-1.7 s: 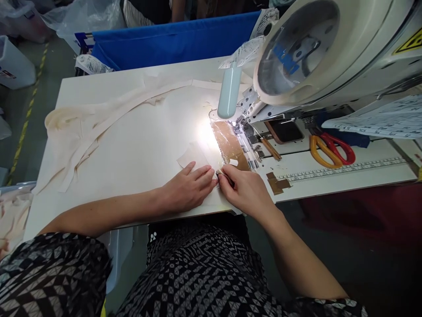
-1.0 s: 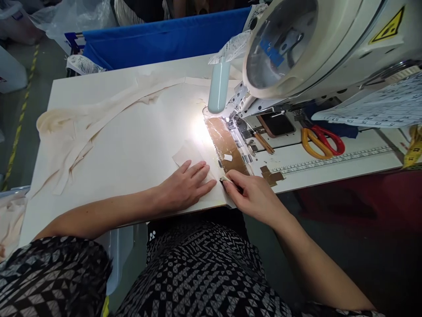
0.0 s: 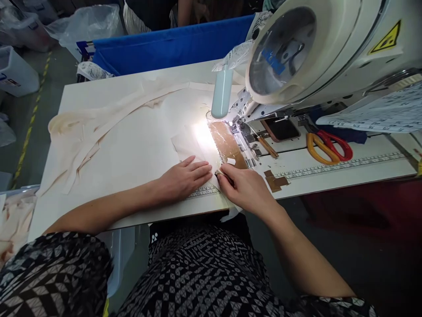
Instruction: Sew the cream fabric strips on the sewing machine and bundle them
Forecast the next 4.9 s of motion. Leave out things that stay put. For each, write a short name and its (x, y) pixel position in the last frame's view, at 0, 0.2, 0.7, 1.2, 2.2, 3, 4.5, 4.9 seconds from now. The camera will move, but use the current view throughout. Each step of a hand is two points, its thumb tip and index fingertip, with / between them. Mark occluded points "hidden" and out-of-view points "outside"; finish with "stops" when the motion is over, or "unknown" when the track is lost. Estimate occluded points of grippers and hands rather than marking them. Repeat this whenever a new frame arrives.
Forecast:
small black and white hand tool: (219, 174) (220, 172) (221, 181) (233, 180) (243, 183) (229, 185) (213, 166) (216, 175)
cream fabric piece: (198, 151) (198, 153) (197, 154) (200, 154) (199, 155) (199, 155) (190, 144) (189, 145)
left hand: (200, 180)/(210, 174) (200, 186)/(211, 177) (202, 187)/(211, 177) (200, 194)/(215, 183) (199, 194)/(215, 183) (201, 193)/(216, 184) (198, 183)/(206, 169) (198, 184)/(206, 169)
right hand: (219, 175)/(229, 182) (220, 174)/(231, 183) (222, 182)/(229, 190) (234, 182)/(244, 194) (243, 188)/(238, 185) (230, 190)/(228, 186) (213, 167)/(213, 169) (216, 175)/(218, 181)

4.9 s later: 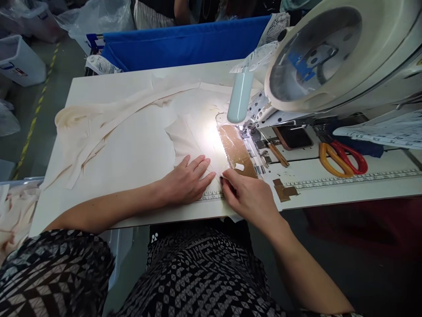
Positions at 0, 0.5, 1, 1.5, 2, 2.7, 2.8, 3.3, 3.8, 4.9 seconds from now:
small black and white hand tool: (224, 180) (228, 181) (236, 192) (233, 187) (241, 198) (230, 185) (233, 191) (236, 182) (224, 180) (239, 193)
cream fabric piece: (196, 147) (200, 149) (200, 149) (205, 148) (206, 147) (206, 145) (206, 145) (206, 143) (206, 145) (207, 148)
left hand: (204, 188)/(213, 173) (207, 195)/(218, 180) (207, 196)/(219, 181) (217, 200)/(225, 190) (216, 199)/(223, 188) (213, 200)/(222, 187) (213, 199)/(222, 187) (207, 190)/(214, 177) (208, 198)/(216, 183) (210, 198)/(217, 186)
right hand: (224, 180)/(225, 187) (230, 183)/(228, 185) (239, 196)/(239, 202) (235, 190)/(233, 195) (244, 202)/(246, 209) (232, 189)/(233, 195) (236, 194)/(237, 201) (236, 184)/(235, 188) (225, 183)/(225, 186) (240, 195)/(240, 200)

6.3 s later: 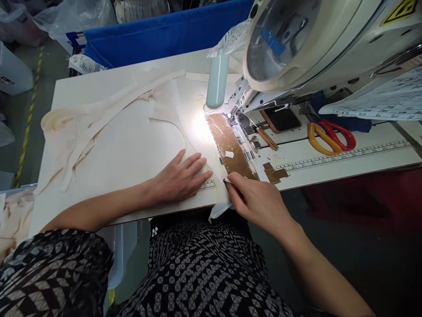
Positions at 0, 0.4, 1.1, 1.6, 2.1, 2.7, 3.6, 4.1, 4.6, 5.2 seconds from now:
small black and white hand tool: (227, 180) (219, 169) (229, 182) (227, 177) (233, 185) (221, 168) (221, 166) (235, 168) (221, 163) (223, 169)
cream fabric piece: (195, 139) (193, 139) (194, 141) (195, 147) (195, 148) (193, 149) stops
left hand: (200, 185)/(210, 173) (203, 184)/(211, 172) (205, 186)/(211, 173) (208, 196)/(219, 182) (211, 203)/(218, 182) (205, 185)/(215, 173) (203, 186)/(215, 173) (197, 174)/(208, 165) (199, 178)/(211, 167) (201, 178)/(211, 168)
right hand: (230, 184)/(232, 191) (221, 172)/(222, 178) (231, 185)/(235, 193) (229, 179)/(231, 185) (235, 190)/(239, 197) (222, 171)/(225, 176) (222, 170)/(225, 175) (236, 168)/(238, 174) (223, 168)/(223, 169) (225, 172)/(226, 177)

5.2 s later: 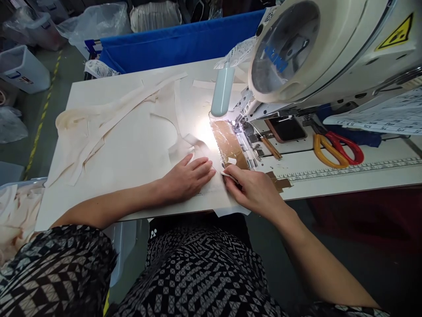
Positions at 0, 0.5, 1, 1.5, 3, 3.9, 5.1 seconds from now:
small black and white hand tool: (225, 174) (226, 170) (222, 170) (232, 175) (227, 176) (236, 186) (243, 191)
cream fabric piece: (196, 150) (197, 150) (195, 150) (196, 152) (197, 155) (200, 158) (202, 157)
left hand: (203, 182)/(213, 172) (204, 181)/(214, 172) (205, 181)/(214, 172) (204, 184)/(216, 176) (210, 189)/(222, 180) (216, 199)/(227, 185) (215, 196)/(227, 184)
right hand: (227, 178)/(228, 182) (228, 174)/(228, 176) (224, 173)/(226, 178) (234, 178)/(235, 182) (230, 179)/(231, 183) (240, 188)/(242, 194) (246, 193)/(252, 200)

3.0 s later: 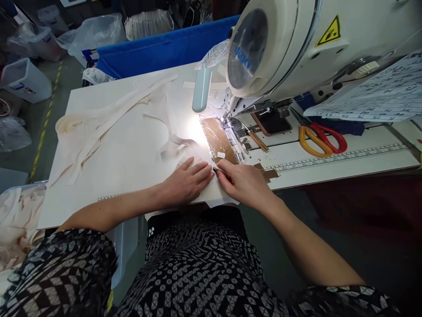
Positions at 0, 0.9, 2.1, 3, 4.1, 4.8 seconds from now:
small black and white hand tool: (216, 169) (225, 178) (232, 182) (232, 185) (242, 177) (221, 193)
cream fabric piece: (188, 151) (191, 154) (193, 153) (193, 154) (192, 152) (180, 171)
left hand: (201, 183)/(212, 174) (207, 192)/(217, 178) (206, 189)/(218, 178) (207, 192)/(220, 180) (177, 133)/(167, 142) (134, 162)/(143, 165)
right hand: (219, 172)/(221, 176) (229, 180)/(231, 186) (234, 184)/(240, 190) (235, 188)/(238, 194) (239, 180)/(241, 186) (217, 192)/(218, 194)

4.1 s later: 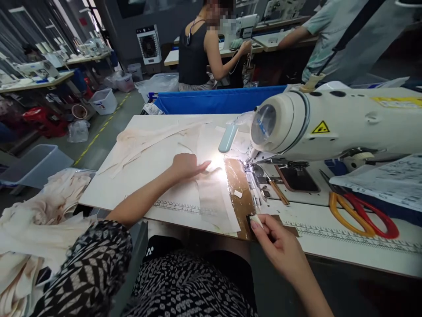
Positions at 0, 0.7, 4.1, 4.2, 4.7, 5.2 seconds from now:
small black and white hand tool: (254, 221) (229, 224) (246, 218) (225, 194) (210, 178) (209, 180)
cream fabric piece: (211, 183) (196, 195) hidden hidden hidden hidden
cream fabric piece: (140, 143) (140, 143) (220, 220) (219, 220) stops
left hand: (202, 163)/(191, 168) (163, 175)/(168, 179) (205, 202)/(208, 189) stops
right hand: (250, 222)/(252, 230) (225, 221)/(227, 226) (243, 219)/(245, 224) (222, 195)/(225, 203) (210, 178)/(215, 184) (210, 181)/(214, 186)

